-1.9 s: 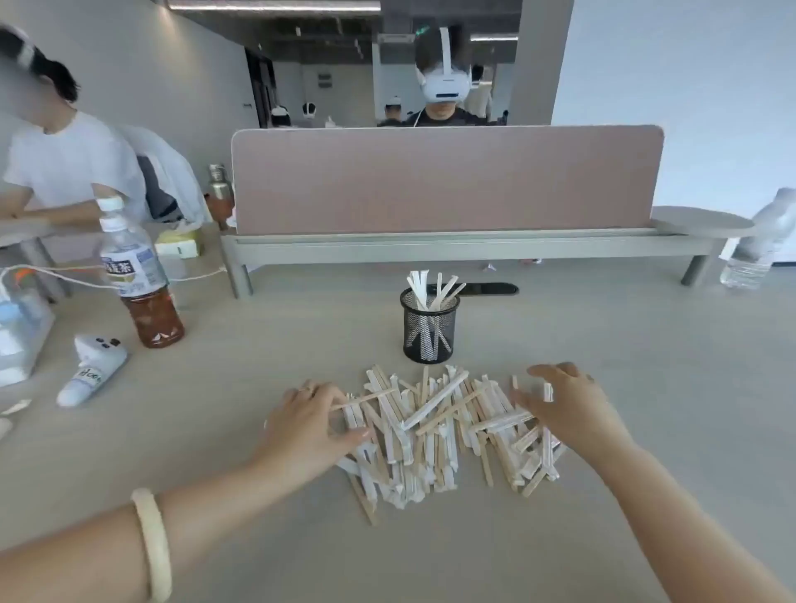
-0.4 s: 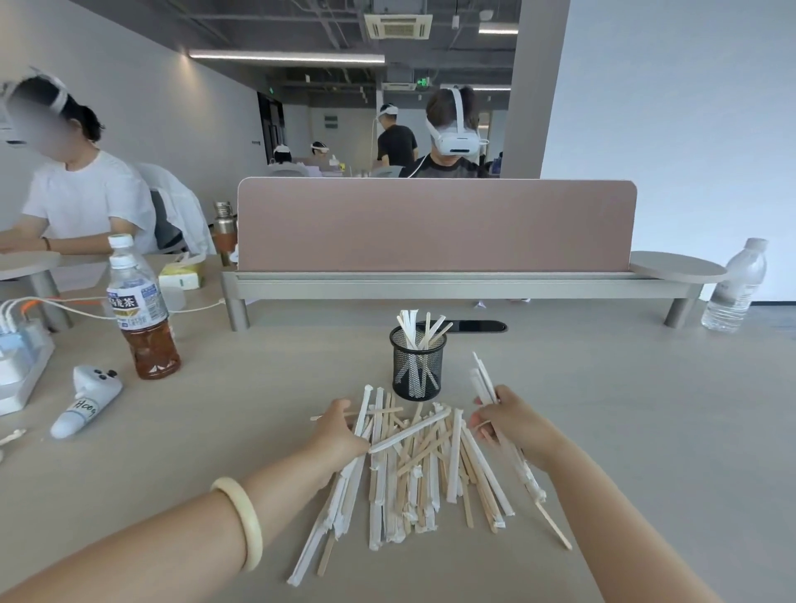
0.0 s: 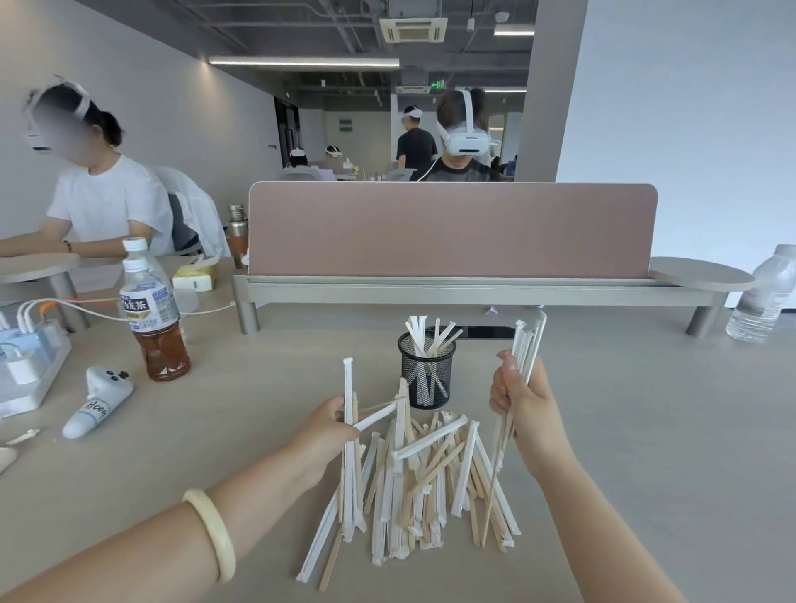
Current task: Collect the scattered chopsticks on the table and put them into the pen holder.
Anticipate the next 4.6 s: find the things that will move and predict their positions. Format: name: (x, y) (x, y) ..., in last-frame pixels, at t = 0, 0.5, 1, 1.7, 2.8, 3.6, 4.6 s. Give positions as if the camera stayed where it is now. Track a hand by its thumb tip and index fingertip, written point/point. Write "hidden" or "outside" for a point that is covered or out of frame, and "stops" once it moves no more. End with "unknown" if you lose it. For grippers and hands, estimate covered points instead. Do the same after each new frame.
bunch of wrapped chopsticks: (350, 441) (335, 413) (344, 381) (386, 296) hidden hidden hidden
bunch of wrapped chopsticks: (519, 379) (537, 387) (540, 371) (576, 392) (570, 386) (452, 299) (434, 335)
left hand: (355, 439)/(358, 404) (346, 394)/(345, 361) (360, 375)/(362, 372) (381, 257)/(385, 283) (440, 408)/(453, 436) (345, 447)/(343, 440) (407, 495)/(358, 446)
right hand: (506, 359)/(497, 363) (520, 368)/(511, 380) (523, 360)/(516, 375) (570, 372)/(556, 375) (555, 360)/(551, 367) (462, 277)/(445, 297) (436, 323)/(444, 306)

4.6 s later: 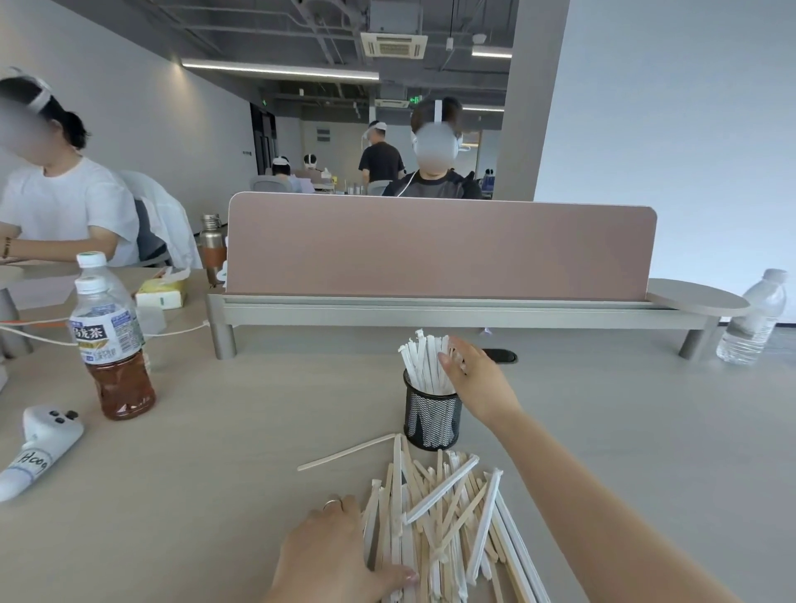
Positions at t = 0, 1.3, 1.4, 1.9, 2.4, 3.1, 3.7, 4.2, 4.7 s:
bunch of wrapped chopsticks: (371, 541) (360, 482) (365, 481) (365, 451) (365, 448) (386, 443) (375, 462) (377, 470) (374, 482)
bunch of wrapped and bare chopsticks: (500, 537) (501, 514) (515, 529) (535, 520) (531, 485) (514, 428) (508, 433) (513, 455) (520, 477)
left hand: (420, 564)/(357, 500) (365, 483)/(379, 481) (377, 476)/(390, 477) (384, 441)/(378, 456) (377, 427)/(374, 459) (401, 415)/(404, 448) (403, 428)/(392, 486) (404, 432)/(389, 486) (403, 448)/(392, 480)
right hand: (441, 354)/(448, 333) (500, 507)/(502, 481) (496, 506)/(494, 493) (512, 508)/(511, 511) (490, 458)/(513, 471) (498, 415)/(474, 415) (474, 426)/(480, 429) (475, 428)/(494, 460) (479, 434)/(494, 462)

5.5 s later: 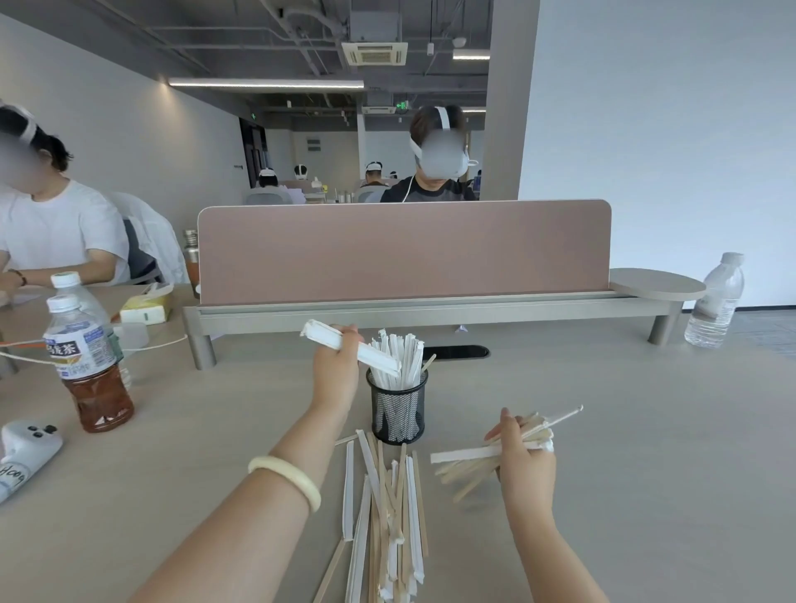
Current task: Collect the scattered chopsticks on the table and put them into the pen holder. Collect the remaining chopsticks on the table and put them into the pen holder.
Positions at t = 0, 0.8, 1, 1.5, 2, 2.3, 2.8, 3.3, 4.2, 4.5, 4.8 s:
bunch of wrapped chopsticks: (351, 348) (375, 362) (372, 359) (367, 362) hidden hidden hidden hidden hidden hidden hidden
bunch of wrapped and bare chopsticks: (504, 450) (499, 414) (457, 346) (426, 357) (411, 364) hidden hidden hidden hidden hidden hidden
bunch of wrapped and bare chopsticks: hidden hidden hidden hidden hidden hidden (352, 487) (355, 492) (342, 484) (325, 468) (355, 496)
bunch of wrapped and bare chopsticks: hidden hidden hidden hidden hidden (394, 513) (394, 513) (420, 516) (435, 471) (457, 454) (453, 452)
left hand: (353, 331)/(364, 344) (382, 362)/(360, 375) (386, 358)/(367, 373) (379, 370)/(367, 376) (364, 339)/(336, 308) (375, 357)/(374, 329) (342, 444)/(324, 418) (367, 494)/(339, 463) (342, 492)/(333, 474) (303, 492)/(306, 468) (410, 531)/(346, 504)
right hand: (503, 412)/(488, 442) (503, 385)/(491, 402) (466, 320)/(458, 337) (413, 343)/(409, 354) (415, 325)/(447, 291) (415, 351)/(420, 331) (438, 421)/(454, 416) (404, 495)/(420, 488) (411, 473)/(423, 473) (430, 436)/(432, 455) (427, 440)/(431, 457)

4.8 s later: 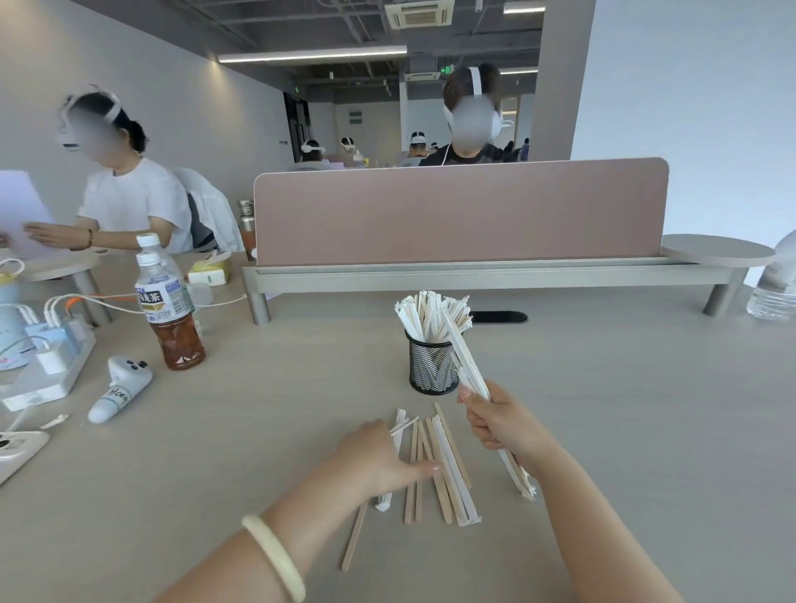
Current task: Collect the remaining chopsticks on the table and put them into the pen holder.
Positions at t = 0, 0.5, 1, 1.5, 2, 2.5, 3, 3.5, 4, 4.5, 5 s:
bunch of wrapped and bare chopsticks: (393, 434) (415, 436) (392, 381) (377, 377) (382, 401) (384, 404) (382, 382) (404, 310) (406, 323) (405, 294) hidden
bunch of wrapped and bare chopsticks: (485, 400) (488, 395) (500, 373) (496, 378) (494, 406) (490, 407) (501, 406) (531, 392) (530, 390) (537, 388) (498, 296)
left hand: (442, 461)/(386, 438) (404, 450)/(397, 426) (396, 372)/(397, 382) (392, 362)/(391, 381) (401, 374)/(397, 394) (405, 374)/(401, 395) (392, 361)/(399, 389) (420, 303)/(418, 320) (431, 309)/(397, 296) (401, 259)/(398, 275) (419, 306)/(390, 278)
right hand: (460, 386)/(464, 402) (463, 379)/(467, 395) (479, 355)/(484, 379) (479, 363)/(479, 390) (468, 366)/(469, 380) (456, 371)/(465, 379) (487, 366)/(496, 397) (531, 351)/(515, 385) (537, 349)/(517, 380) (545, 351)/(523, 379) (508, 263)/(490, 286)

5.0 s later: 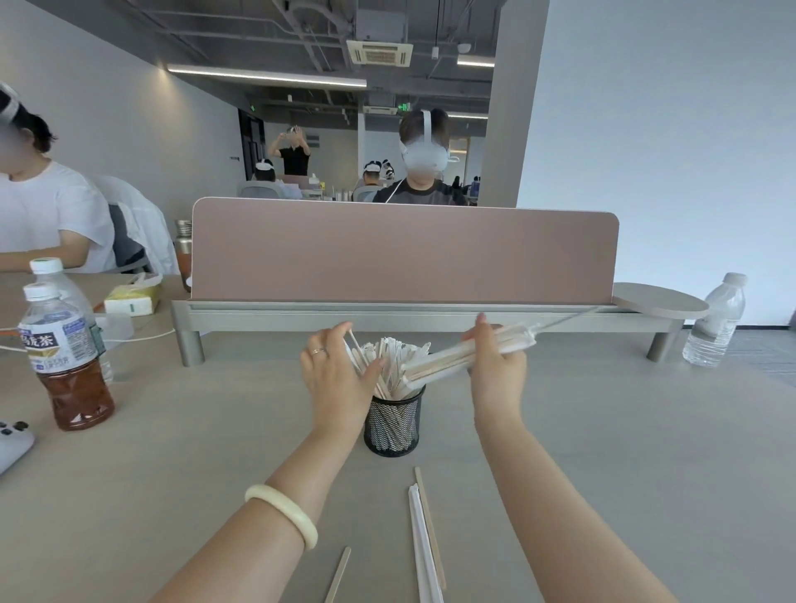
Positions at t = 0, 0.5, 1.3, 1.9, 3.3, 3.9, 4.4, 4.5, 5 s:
bunch of wrapped and bare chopsticks: (470, 354) (421, 360) (406, 366) hidden hidden hidden hidden hidden hidden
single bare wooden chopstick: (338, 574) (338, 574) (338, 574) (338, 574) hidden (361, 348) (375, 371) hidden hidden
small bunch of wrapped chopsticks: (425, 538) (425, 538) (425, 538) (425, 538) (434, 485) (484, 429) (463, 356) (441, 354) (425, 383)
left hand: (381, 358)/(349, 325) (370, 354)/(359, 320) (373, 348)/(368, 322) (377, 365)/(376, 335) (334, 571)/(340, 541) (354, 341)/(359, 328) (376, 389)/(374, 393) (379, 386)/(377, 393) (379, 402)/(369, 412)
right hand: (481, 318)/(461, 344) (409, 347)/(421, 363) (408, 331)/(406, 354) (392, 351)/(389, 340) (449, 515)/(439, 518) (485, 386)/(481, 423) (472, 327)/(452, 354) (439, 328)/(424, 355) (404, 371)/(443, 340)

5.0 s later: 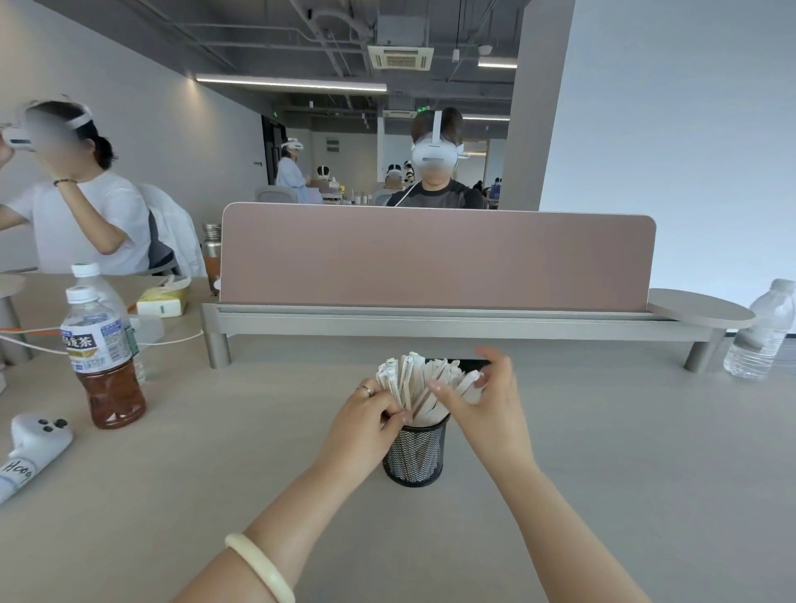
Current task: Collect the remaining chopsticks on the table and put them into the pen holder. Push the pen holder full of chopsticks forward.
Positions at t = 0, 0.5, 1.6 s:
black mesh pen holder: (415, 453) (415, 453) (514, 447)
left hand: (406, 410)/(395, 420) (398, 374)/(391, 343) (497, 435)/(487, 396)
right hand: (433, 379)/(472, 348) (436, 360)/(438, 327) (511, 447)/(515, 395)

